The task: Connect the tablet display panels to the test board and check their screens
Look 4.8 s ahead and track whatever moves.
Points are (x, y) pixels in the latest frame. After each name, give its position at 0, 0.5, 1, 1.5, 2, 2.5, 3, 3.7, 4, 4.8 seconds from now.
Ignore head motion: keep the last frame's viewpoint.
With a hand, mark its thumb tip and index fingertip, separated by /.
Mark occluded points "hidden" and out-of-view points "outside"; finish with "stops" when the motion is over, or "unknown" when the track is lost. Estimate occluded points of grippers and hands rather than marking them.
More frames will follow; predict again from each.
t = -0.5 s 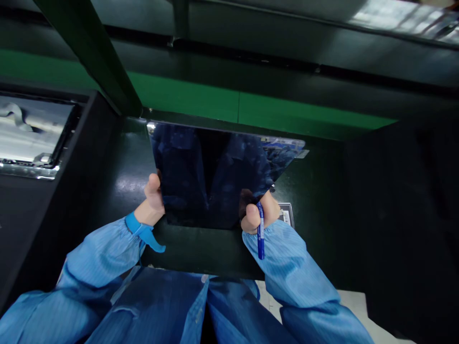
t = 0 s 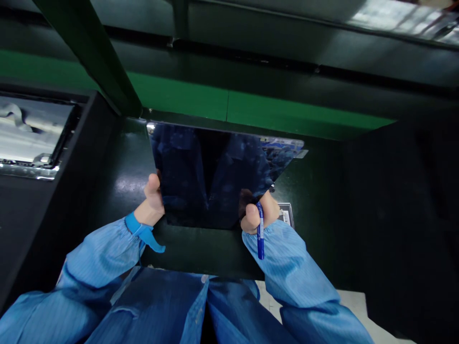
blue marker pen: (260, 231) (260, 227) (261, 208) stops
right hand: (244, 204)/(236, 187) (246, 198)/(236, 187) (245, 179)/(232, 168) (246, 179)/(232, 170) (246, 180)/(232, 168) (247, 179)/(232, 168) (247, 179)/(232, 169) (247, 180)/(231, 170) (246, 180)/(232, 170) (240, 183)/(232, 171)

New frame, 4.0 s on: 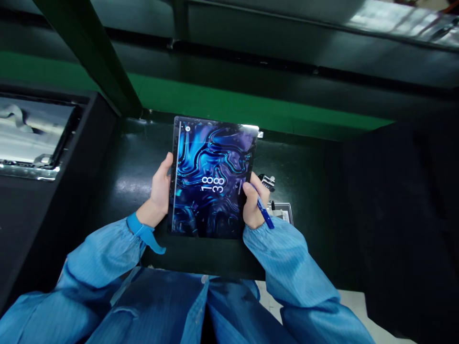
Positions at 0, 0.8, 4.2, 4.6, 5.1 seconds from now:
tablet display panel: (211, 179) (211, 179) (187, 225) (192, 228) (192, 229)
blue marker pen: (263, 208) (261, 208) (255, 280) (247, 245) hidden
clear protective film: (211, 179) (211, 179) (187, 225) (192, 228) (192, 229)
left hand: (172, 149)/(197, 147) (171, 152)/(180, 144) (150, 220)/(159, 212) (148, 226)/(163, 204) (150, 224)/(166, 205)
right hand: (246, 179)/(232, 171) (240, 183)/(232, 171) (235, 257)/(235, 242) (225, 225)/(229, 216) unknown

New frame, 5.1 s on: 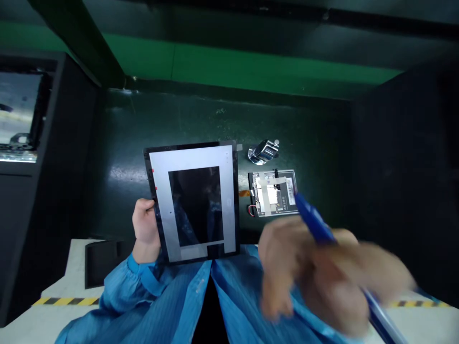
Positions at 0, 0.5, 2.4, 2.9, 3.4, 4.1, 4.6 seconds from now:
blue marker pen: hidden hidden hidden hidden (232, 267) (221, 218) (211, 228)
left hand: (150, 200)/(165, 181) (153, 198)/(160, 184) (155, 198)/(163, 180) (154, 197)/(161, 179) (158, 198)/(166, 184) (158, 201)/(171, 184) (158, 202)/(176, 185)

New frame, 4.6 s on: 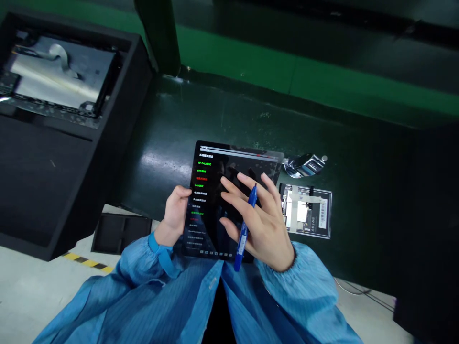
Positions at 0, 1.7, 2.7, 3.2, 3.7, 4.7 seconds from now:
tablet display panel: (229, 204) (244, 210) (250, 223) (247, 220) (252, 218) (257, 226)
blue marker pen: (245, 228) (335, 223) outside outside (379, 333) (288, 279)
clear protective film: (229, 204) (244, 210) (270, 254) (257, 260) (246, 262) (230, 264)
left hand: (189, 190)/(209, 178) (201, 180)/(223, 175) (203, 208)/(217, 217) (197, 206)/(205, 216) (203, 212)/(217, 208) (202, 222)/(218, 221)
right hand: (222, 213)/(220, 195) (308, 191)/(313, 160) outside outside unknown

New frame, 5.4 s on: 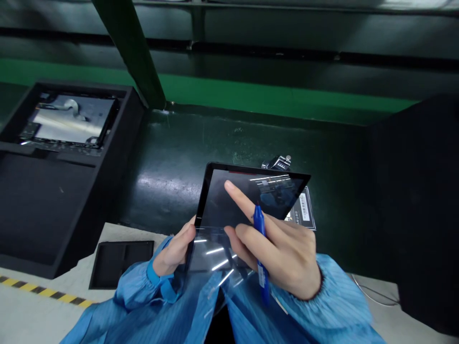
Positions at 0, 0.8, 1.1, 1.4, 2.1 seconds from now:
tablet display panel: (239, 222) (238, 222) (237, 222) (234, 220) (229, 216)
blue marker pen: (262, 254) (278, 270) (284, 274) (324, 280) (283, 176)
clear protective film: (217, 260) (221, 251) (221, 253) (212, 234) (185, 178)
left hand: (194, 222)/(211, 225) (192, 215)/(205, 209) (190, 216)/(208, 215) unknown
right hand: (238, 223)/(247, 243) (245, 234)/(257, 255) (247, 238)/(257, 253) (271, 255)/(267, 219) (235, 170)/(240, 132)

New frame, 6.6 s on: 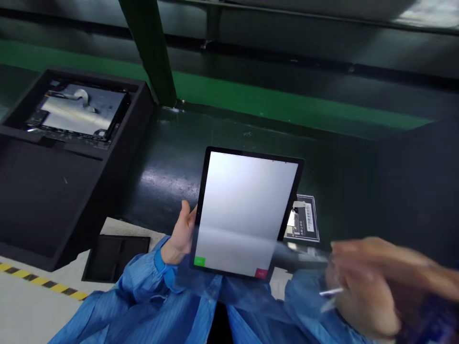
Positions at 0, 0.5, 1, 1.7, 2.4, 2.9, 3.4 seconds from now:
tablet display panel: (242, 216) (249, 222) (249, 220) (257, 225) (254, 227) (257, 230) (251, 228)
blue marker pen: hidden (362, 260) (406, 311) (328, 288) (279, 273) (288, 288) (284, 275)
clear protective film: hidden (246, 235) (245, 245) (242, 254) (229, 261) (230, 261) (230, 253)
left hand: (189, 190)/(219, 192) (206, 229)/(216, 217) (208, 232)/(220, 216) (210, 242)/(223, 226) (209, 240)/(217, 225) (212, 241)/(217, 229) (214, 234)/(225, 216)

